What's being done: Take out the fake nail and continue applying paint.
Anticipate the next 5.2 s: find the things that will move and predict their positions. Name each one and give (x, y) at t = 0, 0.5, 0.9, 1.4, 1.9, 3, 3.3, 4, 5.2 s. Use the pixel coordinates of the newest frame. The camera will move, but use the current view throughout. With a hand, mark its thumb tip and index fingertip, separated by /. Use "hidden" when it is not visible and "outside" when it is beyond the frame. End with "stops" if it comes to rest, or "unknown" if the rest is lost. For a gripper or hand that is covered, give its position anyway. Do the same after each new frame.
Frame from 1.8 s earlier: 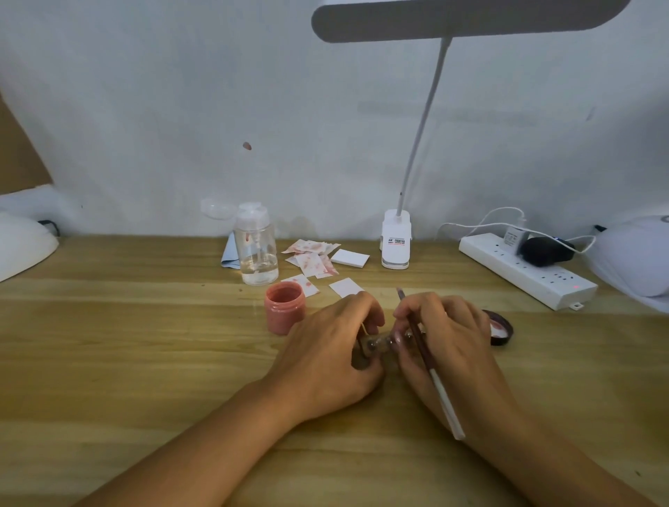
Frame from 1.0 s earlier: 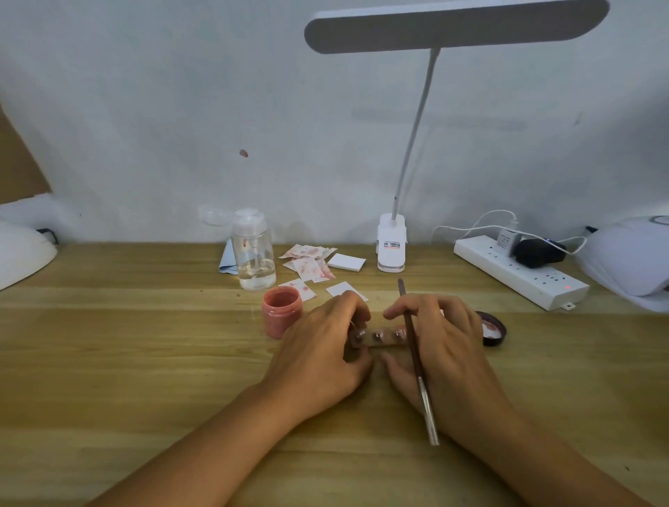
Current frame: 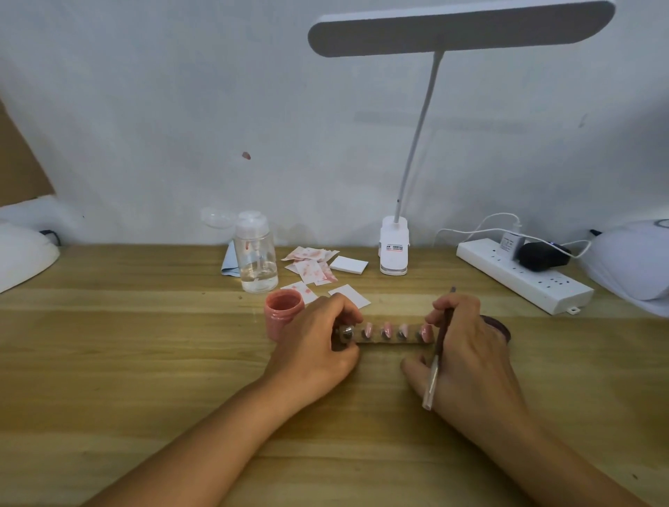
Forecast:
thin nail art brush: (439, 349) (437, 355) (439, 356) (440, 352) (446, 351) (443, 359) (453, 356) (410, 286) (472, 324)
wooden fake nail holder strip: (387, 335) (386, 336) (386, 335) (386, 331) (388, 331) (386, 319) stops
pink fake nail on metal peg: (347, 332) (346, 334) (347, 329) (348, 324) (350, 330) (350, 332) (364, 331) (371, 338) (376, 337)
left hand: (350, 343)/(362, 324) (349, 346)/(359, 326) (345, 336)/(355, 323) (349, 324)/(350, 320) (353, 329)/(353, 326) (355, 330)/(354, 329) (367, 337)/(365, 334) (371, 343)/(377, 331) (373, 345)/(379, 341)
right hand: (403, 357)/(431, 306) (418, 353)/(428, 315) (424, 352)/(430, 319) (422, 345)/(432, 316) (429, 352)/(435, 316) (411, 346)/(432, 318) (418, 321)/(433, 313) (363, 279)/(348, 273) (410, 302)/(418, 312)

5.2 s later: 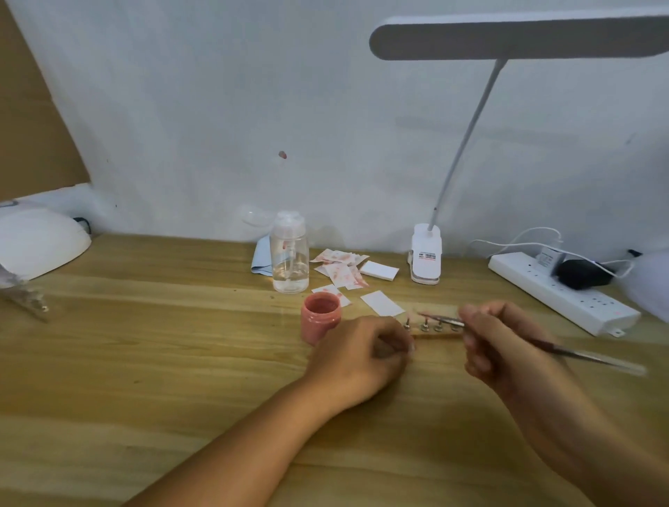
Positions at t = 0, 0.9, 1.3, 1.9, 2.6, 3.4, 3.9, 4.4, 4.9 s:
thin nail art brush: (531, 343) (522, 368) (513, 369) (511, 359) (511, 363) (518, 366) (514, 367) (517, 366) (512, 363)
right hand: (461, 315)/(468, 326) (454, 334)/(463, 350) (450, 334)/(462, 352) (447, 340)/(458, 356) (443, 341)/(457, 354) (451, 346)/(465, 355) (449, 347)/(462, 353) (453, 351)/(464, 353) (449, 341)/(464, 357)

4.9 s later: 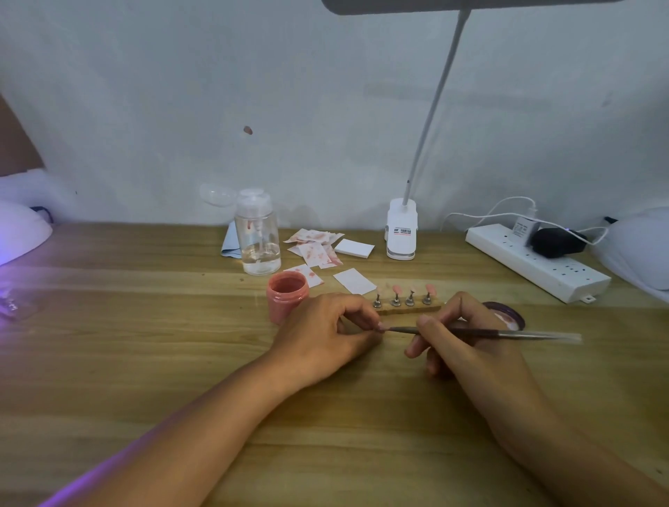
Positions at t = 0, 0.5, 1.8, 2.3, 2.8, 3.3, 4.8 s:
left hand: (383, 337)/(385, 334) (383, 334)/(385, 334) (388, 334)/(390, 329) (388, 332)/(397, 319) (384, 331)/(390, 331) stops
right hand: (419, 315)/(435, 330) (418, 313)/(432, 325) (420, 322)/(435, 328) (423, 322)/(435, 326) (426, 313)/(434, 312) (420, 317)/(429, 325) (414, 327)/(427, 332)

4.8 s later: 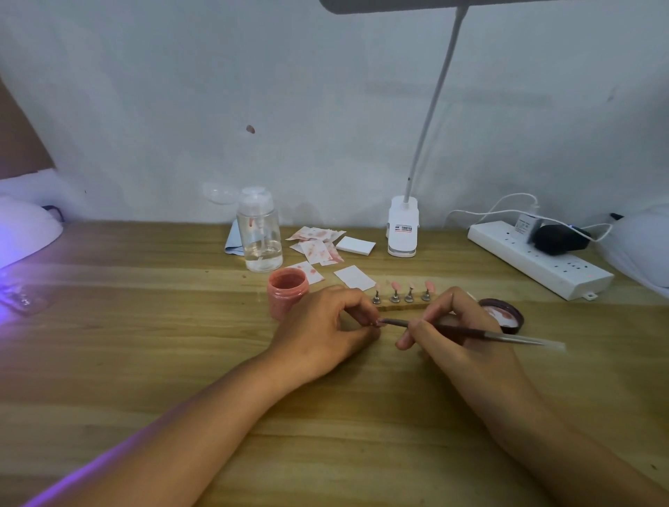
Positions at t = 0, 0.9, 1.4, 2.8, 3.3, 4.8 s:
thin nail art brush: (471, 333) (485, 336) (351, 234) (474, 328) (475, 328) (483, 326)
left hand: (383, 331)/(383, 328) (383, 329)/(387, 325) (373, 323)/(381, 307) (380, 324)/(384, 320) (380, 325)/(383, 324) (382, 330)/(388, 319)
right hand: (406, 321)/(419, 326) (416, 317)/(426, 314) (318, 239)/(328, 241) (423, 311)/(431, 321) (423, 312)/(434, 323) (433, 302)/(447, 326)

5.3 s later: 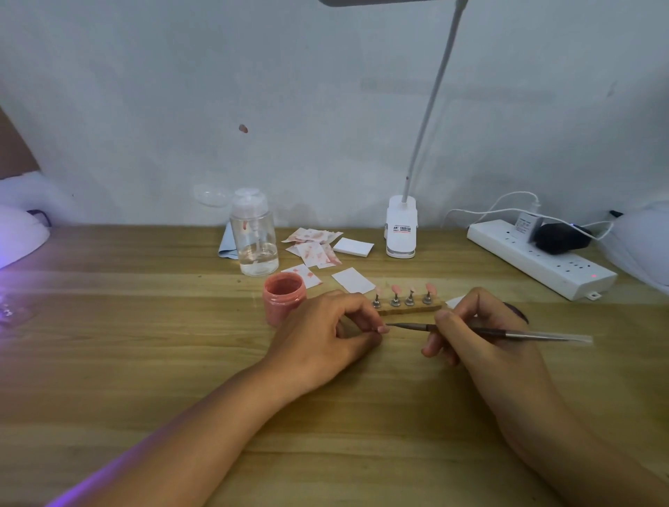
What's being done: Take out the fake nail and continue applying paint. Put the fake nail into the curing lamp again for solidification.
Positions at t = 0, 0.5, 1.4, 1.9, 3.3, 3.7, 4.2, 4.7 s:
thin nail art brush: (489, 332) (492, 334) (491, 338) (494, 342) (552, 348) (551, 339) (494, 307) (470, 332)
wooden fake nail holder strip: (396, 307) (396, 307) (396, 307) (396, 307) (396, 307) (398, 310) (401, 323) (398, 325)
pink fake nail on metal peg: (383, 329) (381, 330) (382, 329) (384, 330) (361, 306) (362, 305) (360, 315) (354, 319)
left hand: (386, 337)/(391, 329) (386, 336)/(389, 330) (383, 338)/(386, 337) (386, 339)/(389, 339) (360, 306)/(363, 304) (362, 306)/(367, 299) (360, 324)/(364, 292) (353, 327)/(368, 297)
right hand: (432, 311)/(445, 330) (438, 317)/(451, 331) (437, 317)/(449, 331) (436, 322)/(450, 330) (493, 307)/(492, 322) (512, 281)/(480, 292) (476, 316)/(476, 266) (458, 369)/(450, 307)

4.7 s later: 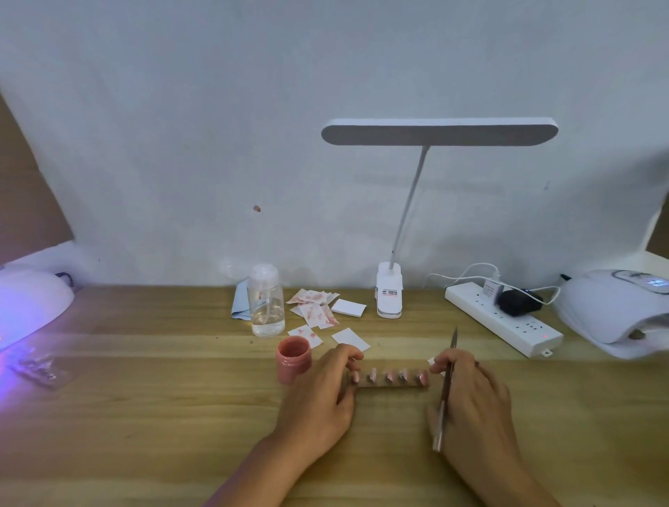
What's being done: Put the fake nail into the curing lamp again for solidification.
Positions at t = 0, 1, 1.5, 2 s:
thin nail art brush: (446, 389) (553, 407) outside hidden
wooden fake nail holder strip: (390, 381) (476, 372) outside hidden
pink fake nail on metal peg: (355, 377) (441, 353) outside hidden
left hand: (354, 385)/(366, 359) (371, 397)/(363, 353) (374, 430)/(369, 369) unknown
right hand: (438, 420)/(430, 368) (505, 406)/(536, 386) outside unknown

